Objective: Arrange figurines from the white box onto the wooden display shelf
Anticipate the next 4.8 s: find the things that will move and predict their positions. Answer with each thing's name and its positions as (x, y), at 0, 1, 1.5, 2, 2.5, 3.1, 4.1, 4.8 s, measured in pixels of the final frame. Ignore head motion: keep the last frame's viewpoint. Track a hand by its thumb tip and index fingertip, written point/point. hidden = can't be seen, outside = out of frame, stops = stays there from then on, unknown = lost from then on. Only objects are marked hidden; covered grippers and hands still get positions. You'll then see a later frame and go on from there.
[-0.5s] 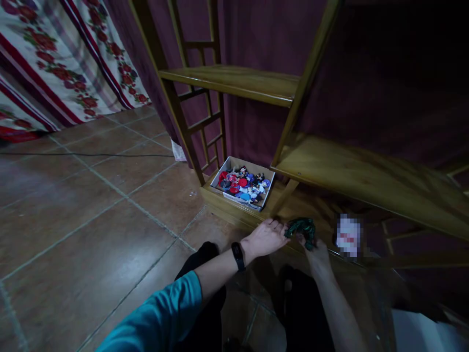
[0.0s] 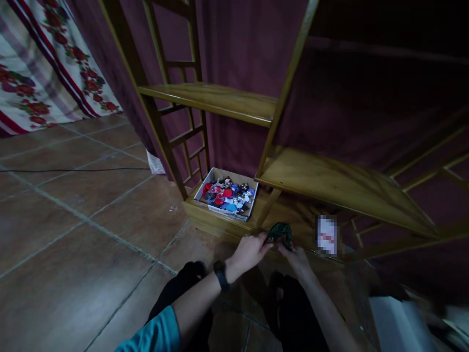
green-haired figurine: (281, 235) (268, 224) (265, 228) (259, 228) (254, 245) (264, 259) (259, 257) (258, 257)
left hand: (272, 246)/(268, 243) (265, 240)/(260, 244) (261, 241)/(256, 236) (249, 238)/(248, 232) (246, 264)/(245, 253) (256, 287)/(253, 273) (249, 266)/(252, 261) (251, 264)/(252, 264)
right hand: (279, 245)/(278, 242) (273, 239)/(273, 238) (270, 241)/(267, 239) (264, 243)/(259, 239) (266, 265)/(262, 255) (273, 278)/(268, 263) stops

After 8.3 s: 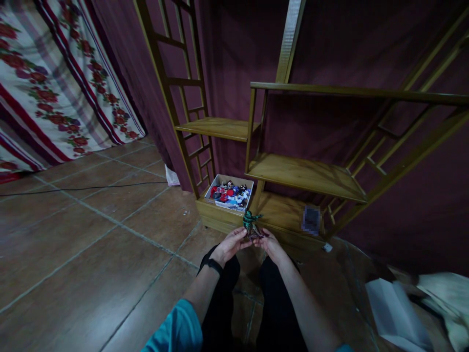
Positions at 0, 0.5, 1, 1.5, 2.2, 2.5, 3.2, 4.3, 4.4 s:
right hand: (256, 236)/(256, 230) (258, 232)/(254, 231) (262, 230)/(260, 223) (264, 230)/(264, 227) (264, 230)/(264, 226) (264, 229)/(262, 226) (261, 232)/(262, 228) stops

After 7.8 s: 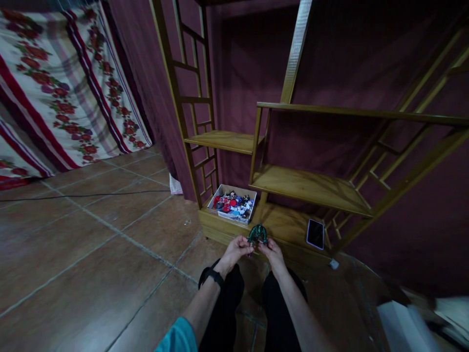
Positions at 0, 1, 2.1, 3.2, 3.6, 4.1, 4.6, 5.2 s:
left hand: (253, 249)/(247, 243) (248, 240)/(248, 239) (252, 247)/(249, 242) (255, 252)/(251, 242) (256, 254)/(253, 236) (252, 245)/(252, 245) stops

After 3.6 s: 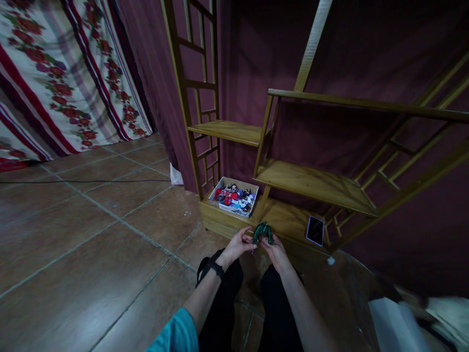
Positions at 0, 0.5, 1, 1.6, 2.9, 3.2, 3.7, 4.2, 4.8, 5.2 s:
green-haired figurine: (262, 234) (256, 228) (252, 224) (256, 225) (264, 233) (266, 234) (266, 234) (259, 229) (256, 223) (256, 223)
left hand: (257, 248)/(254, 230) (253, 239)/(253, 239) (250, 235)/(251, 235) (252, 236)/(252, 231) (257, 245)/(254, 243) (255, 245)/(257, 239) (254, 246)/(258, 241) (254, 240)/(251, 238) (253, 238)/(251, 234) (253, 236)/(250, 233)

